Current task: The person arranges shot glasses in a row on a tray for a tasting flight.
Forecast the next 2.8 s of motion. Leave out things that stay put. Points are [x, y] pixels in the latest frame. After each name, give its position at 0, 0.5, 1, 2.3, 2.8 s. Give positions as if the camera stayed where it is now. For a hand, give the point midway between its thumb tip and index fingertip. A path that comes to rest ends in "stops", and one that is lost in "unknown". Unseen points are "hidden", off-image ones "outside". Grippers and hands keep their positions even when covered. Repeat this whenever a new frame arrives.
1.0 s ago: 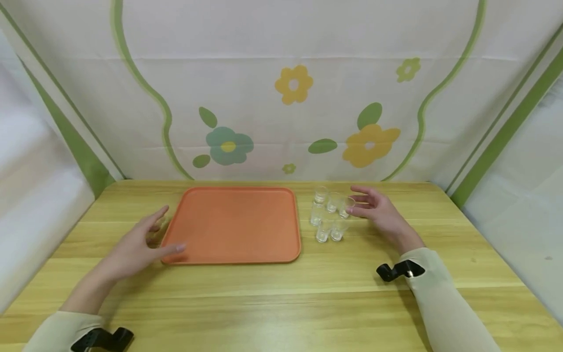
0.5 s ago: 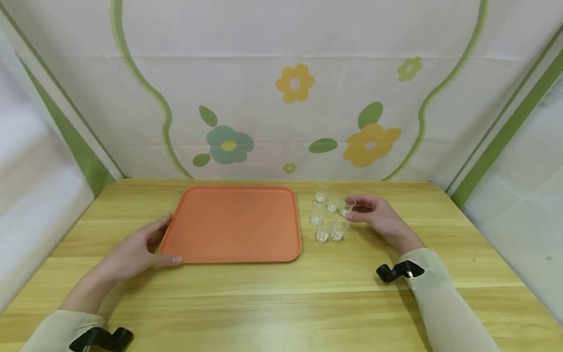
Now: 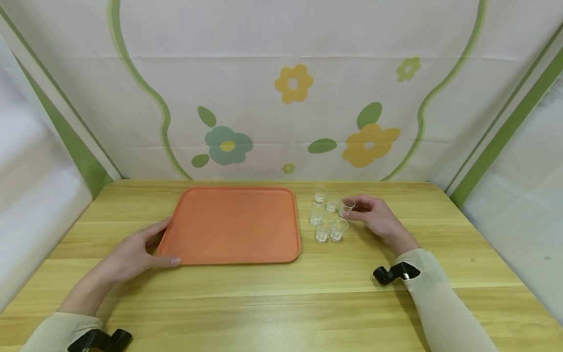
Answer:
clear shot glass: [347, 208] [348, 207] [350, 202] [344, 197] [339, 198]
right hand: [344, 209] [345, 205] [348, 198] [341, 193] [334, 196]

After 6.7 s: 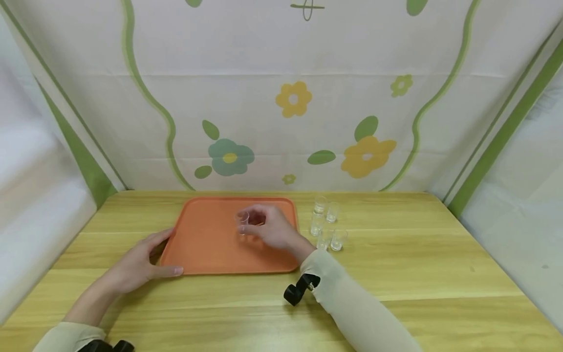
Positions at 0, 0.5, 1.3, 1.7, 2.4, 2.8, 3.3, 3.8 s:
clear shot glass: [245, 223] [235, 225] [221, 226] [218, 225] [212, 224] [209, 224] stops
right hand: [235, 225] [227, 226] [213, 226] [209, 225] [205, 225] [202, 225] [203, 225] [212, 223]

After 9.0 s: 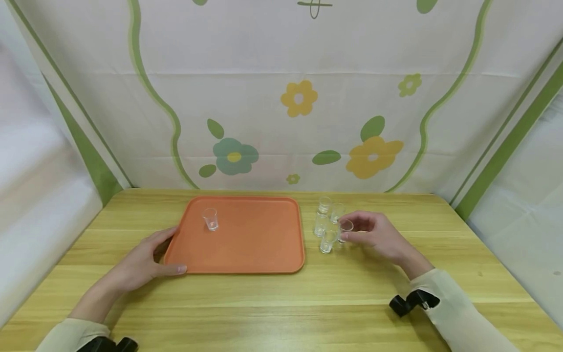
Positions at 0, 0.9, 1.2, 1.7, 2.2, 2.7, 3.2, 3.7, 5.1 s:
clear shot glass: [344, 231] [341, 223] [338, 217] [326, 213] [313, 211] [301, 214] [298, 212] [284, 216] [253, 219]
right hand: [342, 231] [338, 223] [336, 217] [323, 214] [309, 212] [298, 214] [293, 212] [277, 216] [244, 219]

